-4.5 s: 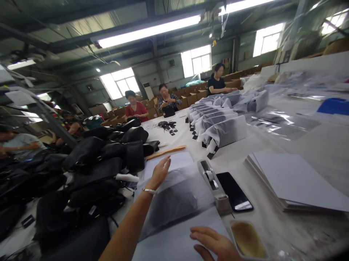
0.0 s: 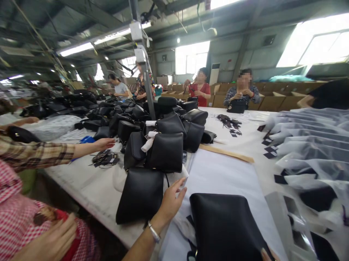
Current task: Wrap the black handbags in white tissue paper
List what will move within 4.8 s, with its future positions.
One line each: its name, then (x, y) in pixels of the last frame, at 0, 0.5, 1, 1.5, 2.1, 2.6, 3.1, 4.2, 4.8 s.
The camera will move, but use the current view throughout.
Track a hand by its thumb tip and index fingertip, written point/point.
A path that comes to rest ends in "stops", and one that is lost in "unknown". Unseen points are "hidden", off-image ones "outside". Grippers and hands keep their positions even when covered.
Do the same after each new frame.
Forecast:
black leather handbag: hidden (225, 220) (242, 233) (239, 215) (224, 206) (224, 207) (224, 202) stops
left hand: (187, 187)/(186, 178) (197, 209)/(195, 193) (216, 244)/(219, 251) (205, 246)/(206, 230) (184, 203)/(191, 194) (196, 197)/(197, 186) (223, 225)/(226, 203) (216, 214)/(224, 205) (213, 209)/(226, 205)

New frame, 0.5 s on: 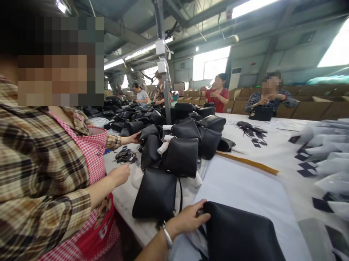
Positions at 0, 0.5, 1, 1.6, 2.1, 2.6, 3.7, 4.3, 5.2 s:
black leather handbag: (240, 233) (260, 251) (256, 230) (239, 219) (239, 220) (239, 215) stops
left hand: (209, 216)/(207, 200) (228, 253)/outside (216, 253)/(217, 240) (195, 208)/(202, 201) (208, 204)/(210, 193) (237, 240)/(242, 216) (230, 227)/(240, 219) (227, 221)/(241, 219) (231, 235)/(243, 216)

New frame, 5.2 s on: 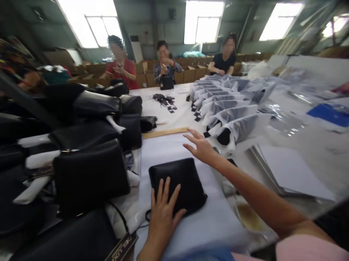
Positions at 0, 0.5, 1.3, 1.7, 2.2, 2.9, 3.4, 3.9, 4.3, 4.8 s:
white tissue paper sheet: (180, 199) (180, 199) (180, 199) (180, 199) (171, 177) (174, 167) (170, 181) (181, 189) (186, 200) (185, 224)
left hand: (178, 206)/(179, 186) (181, 206)/(179, 186) (178, 204)/(179, 186) (177, 206)/(178, 186) (185, 209)/(179, 187) (162, 167)/(168, 154) (163, 191)/(170, 186) (168, 200)/(172, 192) (177, 205)/(176, 188) (182, 216)/(182, 196)
right hand: (185, 145)/(183, 136) (249, 230)/(245, 215) (222, 170)/(221, 170) (175, 144)/(173, 141) (174, 140)/(173, 142) (191, 175)/(183, 172) (195, 175)/(182, 174) (205, 189)/(192, 189) (205, 193)/(191, 189) outside

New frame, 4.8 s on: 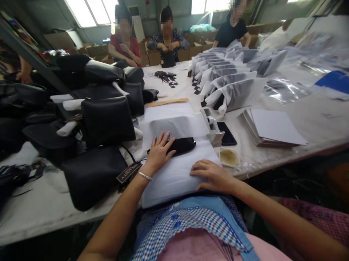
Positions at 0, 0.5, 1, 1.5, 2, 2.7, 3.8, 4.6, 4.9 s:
white tissue paper sheet: (176, 152) (176, 156) (175, 157) (175, 156) (172, 137) (172, 134) (169, 133) (168, 136) (172, 136)
left hand: (174, 151)/(175, 138) (174, 148)/(173, 134) (174, 147)/(173, 133) (173, 142)/(172, 134) (169, 143)/(169, 139) (164, 136)/(164, 136) (163, 125)/(163, 127) (176, 137)/(176, 131) (175, 139)/(176, 130)
right hand: (196, 187)/(191, 175) (192, 175)/(191, 177) (193, 175)/(193, 176) (190, 149)/(189, 151) (184, 128)/(184, 130) (183, 129)/(178, 122) (184, 123)/(184, 123) (184, 121)/(184, 120) (206, 117)/(207, 112)

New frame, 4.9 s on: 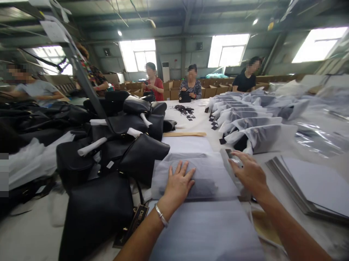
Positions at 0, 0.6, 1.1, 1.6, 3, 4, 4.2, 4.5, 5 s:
left hand: (192, 180)/(194, 169) (191, 180)/(194, 169) (192, 180)/(194, 170) (191, 180)/(194, 169) (191, 180)/(195, 169) (191, 179)/(193, 167) (186, 175)/(190, 163) (176, 168)/(180, 158) (173, 167)/(170, 153)
right hand: (230, 160)/(230, 154) (246, 176)/(244, 176) (256, 197)/(252, 198) (275, 195)/(261, 192) (246, 169)/(245, 170) (253, 192)/(252, 193) (264, 193)/(260, 192) (242, 183)/(235, 181) (177, 164)/(181, 162)

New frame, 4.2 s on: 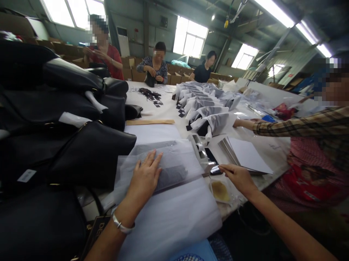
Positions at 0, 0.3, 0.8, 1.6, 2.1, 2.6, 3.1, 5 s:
black leather handbag: (158, 167) (158, 167) (158, 167) (158, 167) (158, 167) (158, 167) (162, 168) (247, 111)
white tissue paper sheet: (160, 167) (159, 170) (159, 171) (156, 173) (158, 172) (160, 169) (161, 167) (253, 105)
left hand: (158, 167)/(161, 153) (146, 161)/(150, 149) (142, 161)/(138, 144) (142, 162)/(138, 144) (142, 162)/(136, 143) (142, 162)/(137, 145) (166, 156)/(165, 142) unknown
right hand: (221, 168)/(218, 167) (209, 165)/(203, 164) (147, 156)/(152, 154) (151, 152)/(145, 153) (148, 156)/(143, 150) (153, 143)/(157, 137) (175, 188)/(166, 167) (262, 102)/(253, 102)

